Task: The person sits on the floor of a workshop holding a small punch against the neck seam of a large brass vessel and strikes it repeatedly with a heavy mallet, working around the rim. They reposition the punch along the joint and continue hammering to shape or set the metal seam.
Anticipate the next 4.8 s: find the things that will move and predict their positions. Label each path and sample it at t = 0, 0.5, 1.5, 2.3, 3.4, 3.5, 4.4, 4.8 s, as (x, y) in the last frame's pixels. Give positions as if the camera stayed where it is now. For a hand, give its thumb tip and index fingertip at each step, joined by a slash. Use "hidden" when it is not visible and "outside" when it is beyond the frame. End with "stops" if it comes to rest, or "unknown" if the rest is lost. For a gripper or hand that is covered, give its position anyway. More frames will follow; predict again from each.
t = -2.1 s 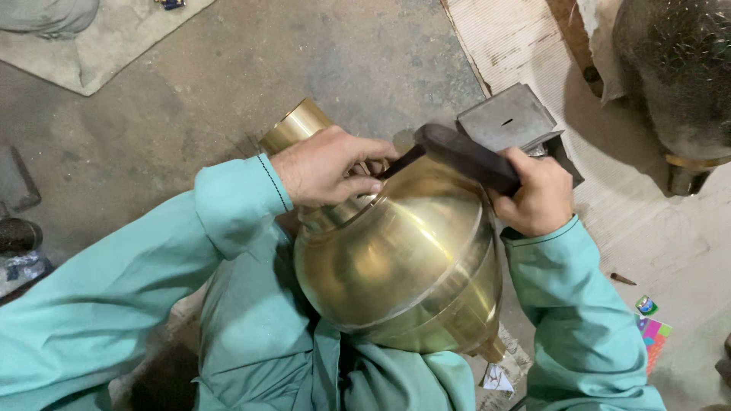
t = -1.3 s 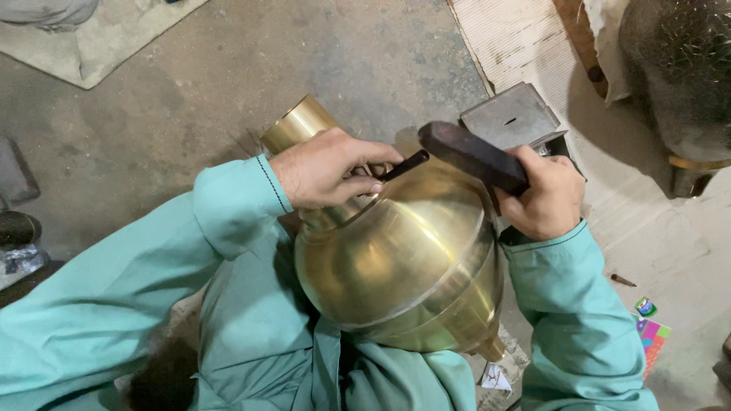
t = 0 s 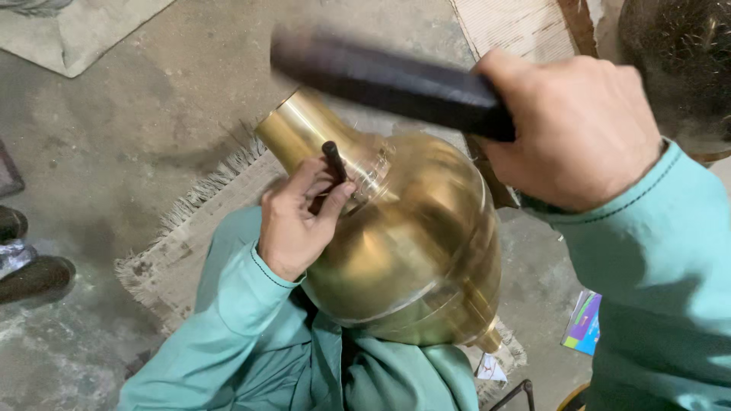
small dark metal punch: (336, 163) (330, 169) (319, 181) (362, 147) (396, 187) (398, 190) (358, 151) (362, 148)
dark flat bar mallet: (451, 98) (472, 146) (484, 128) (467, 111) (478, 176) (512, 177) (456, 141) (454, 143)
left hand: (345, 187)/(337, 166) (336, 201)/(325, 184) (336, 193)/(332, 179) (360, 177)/(359, 146) (367, 202)/(397, 180) (364, 205)/(397, 188) (342, 176)/(356, 142) (349, 174)/(360, 141)
right hand: (481, 121)/(486, 90) (425, 123)/(459, 145) (449, 102)/(463, 115) (480, 135)/(491, 110) (473, 164)/(477, 158) (481, 148)/(496, 140) (446, 168)/(455, 154) (470, 165)/(472, 143)

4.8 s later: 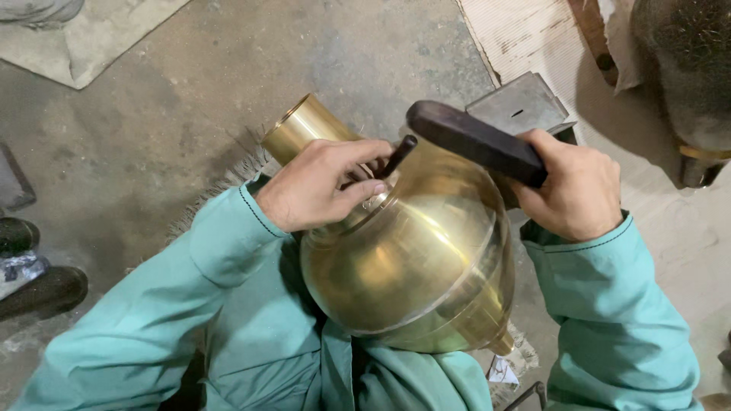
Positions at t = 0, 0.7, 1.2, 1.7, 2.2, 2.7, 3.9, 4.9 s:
small dark metal punch: (396, 159) (364, 176) (395, 178) (423, 193) (428, 200) (429, 206) (431, 209) (450, 185)
dark flat bar mallet: (493, 150) (537, 110) (526, 131) (516, 184) (548, 181) (526, 194) (536, 192) (544, 180)
left hand: (383, 188)/(394, 151) (369, 202)/(363, 159) (384, 207)/(396, 156) (401, 213)/(431, 180) (402, 217)/(441, 189) (397, 219)/(437, 197) (409, 234)/(443, 194) (425, 209)/(455, 173)
right hand: (512, 174)/(515, 149) (513, 151)/(534, 125) (517, 160)/(547, 149) (541, 203)/(542, 178) (529, 182)/(543, 165) (536, 202)/(541, 185) (557, 216)/(562, 189) (549, 200)/(558, 178)

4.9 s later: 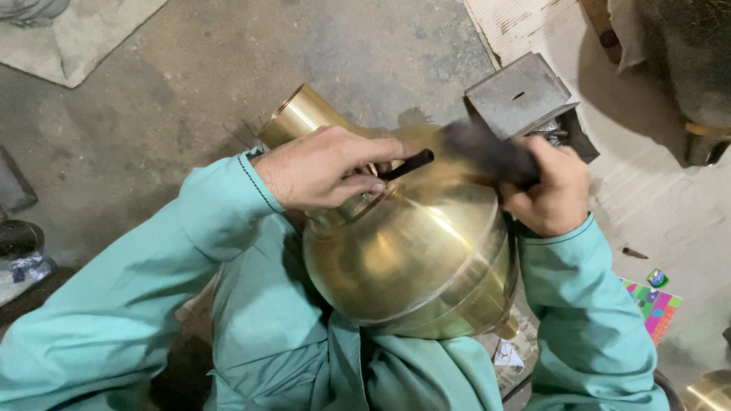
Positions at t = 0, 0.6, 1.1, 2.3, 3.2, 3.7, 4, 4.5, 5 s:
small dark metal punch: (408, 166) (405, 166) (398, 169) (367, 177) (398, 175) (399, 182) (400, 183) (397, 185) (393, 190)
dark flat bar mallet: (503, 159) (557, 132) (489, 159) (528, 110) (507, 156) (512, 165) (501, 162) (566, 146) (494, 171)
left hand: (386, 188)/(412, 155) (381, 191)/(410, 153) (376, 196)/(403, 149) (360, 207)/(365, 163) (379, 202)/(400, 156) (370, 203)/(406, 167) stops
right hand: (509, 178)/(514, 156) (507, 148)/(522, 147) (510, 177)/(508, 156) (498, 141)/(510, 111) (515, 183)/(521, 160) (512, 186)/(517, 159) (507, 176)/(507, 157) (511, 149)/(526, 139) (509, 170)/(513, 166)

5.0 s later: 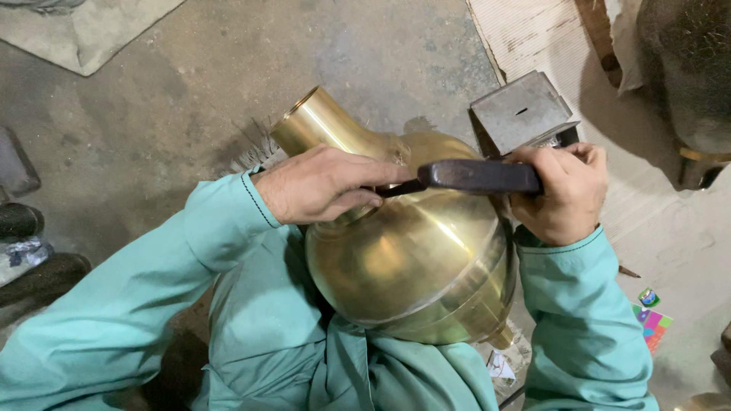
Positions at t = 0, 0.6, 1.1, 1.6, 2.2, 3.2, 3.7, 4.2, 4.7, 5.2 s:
small dark metal punch: (401, 188) (395, 190) (392, 188) (393, 190) (375, 189) (324, 202) (316, 216) (332, 208) (347, 200) (386, 213)
dark flat bar mallet: (497, 177) (495, 172) (530, 164) (540, 165) (505, 161) (456, 125) (442, 124) (474, 124) (451, 146) (506, 173)
left hand: (376, 204)/(415, 170) (375, 207)/(407, 175) (375, 208)/(403, 177) (372, 208)/(406, 175) (359, 210)/(377, 172) (336, 211)/(325, 196) (341, 217)/(313, 203) (348, 214)/(332, 192) (353, 214)/(352, 196) (374, 236)/(388, 198)
right hand: (512, 177)/(516, 172) (510, 188)/(507, 158) (509, 168)/(526, 162) (499, 161)/(512, 154) (509, 173)/(512, 150) (400, 122)/(415, 135) (421, 117)/(418, 107) (408, 141)/(430, 137) (463, 148)/(454, 128) (499, 198)/(514, 183)

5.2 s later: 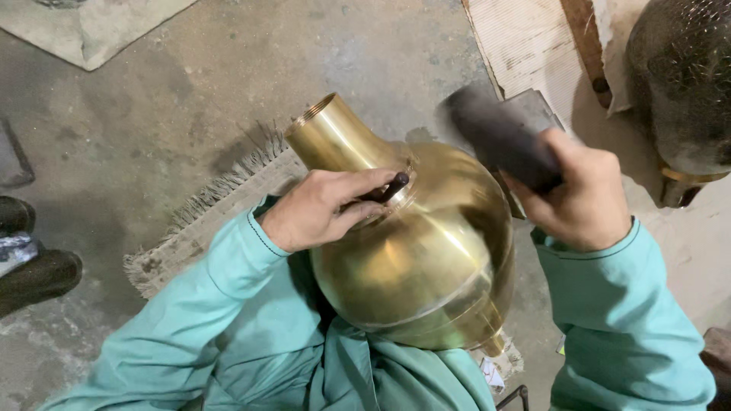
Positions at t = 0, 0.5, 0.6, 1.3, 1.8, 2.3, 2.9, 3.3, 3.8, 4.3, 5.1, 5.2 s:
small dark metal punch: (393, 187) (394, 238) (395, 239) (395, 243) (383, 212) (382, 216) (374, 217) (245, 194) (270, 207) (263, 209) (271, 216) (271, 219)
dark flat bar mallet: (516, 150) (482, 238) (543, 245) (475, 232) (496, 218) (498, 204) (491, 211) (475, 245) (508, 234) (513, 234) (506, 246) (505, 243)
large brass vessel: (408, 241) (408, 241) (408, 241) (408, 241) (408, 241) (408, 241) (408, 241) (383, 255) (388, 248) (384, 252) (379, 282) (380, 275)
left hand: (379, 213)/(396, 170) (377, 243)/(411, 234) (373, 243)/(406, 233) (367, 241)/(404, 237) (367, 231)/(392, 204) (365, 234)/(388, 206) (359, 235)/(377, 207) (269, 208)/(251, 182) (290, 208)/(273, 185) (285, 204)/(268, 181) (300, 208)/(279, 179) (297, 210)/(275, 178)
right hand: (509, 175)/(525, 160) (489, 222)/(492, 216) (495, 213)/(514, 207) (481, 207)/(485, 204) (496, 221)/(501, 200) (481, 215)/(495, 202) (483, 216)/(493, 197) (467, 246)/(480, 234) (488, 229)/(502, 234) (492, 220)/(506, 230) (487, 229)/(511, 236) (487, 226)/(510, 234)

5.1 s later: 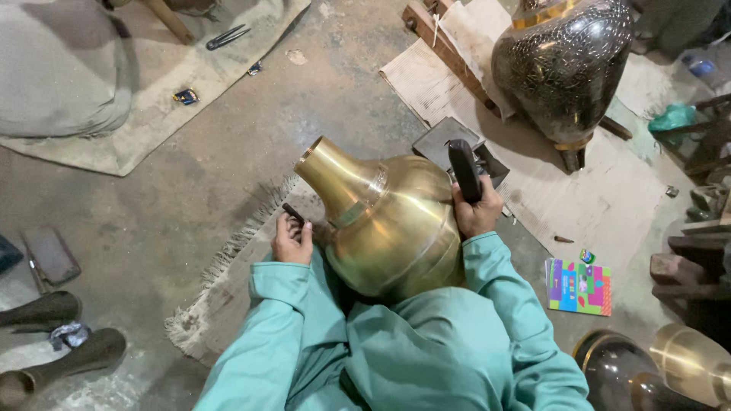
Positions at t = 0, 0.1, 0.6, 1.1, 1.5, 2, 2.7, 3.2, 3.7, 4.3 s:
small dark metal punch: (295, 215) (295, 216) (296, 213) (274, 224) (330, 187) (357, 177) (364, 172) (377, 168) (394, 178) (400, 188)
dark flat bar mallet: (466, 176) (465, 176) (463, 176) (459, 185) (465, 171) (461, 166) (421, 117) (434, 153) (452, 169) (457, 183)
left hand: (315, 203)/(295, 185) (314, 203)/(292, 184) (316, 200)/(295, 185) (291, 214)/(271, 201) (344, 200)/(337, 181) (365, 191)/(355, 171) (369, 188)/(358, 164) (376, 187)/(375, 164) (388, 193)/(400, 167) (388, 197)/(408, 181)
right hand: (450, 169)/(466, 168) (449, 169)/(466, 169) (449, 174)/(464, 175) (450, 189)/(463, 186) (453, 190)/(461, 185) (458, 185)/(466, 179) (429, 134)/(441, 116) (456, 161)/(453, 146) (461, 179)/(460, 162) (470, 184)/(468, 170)

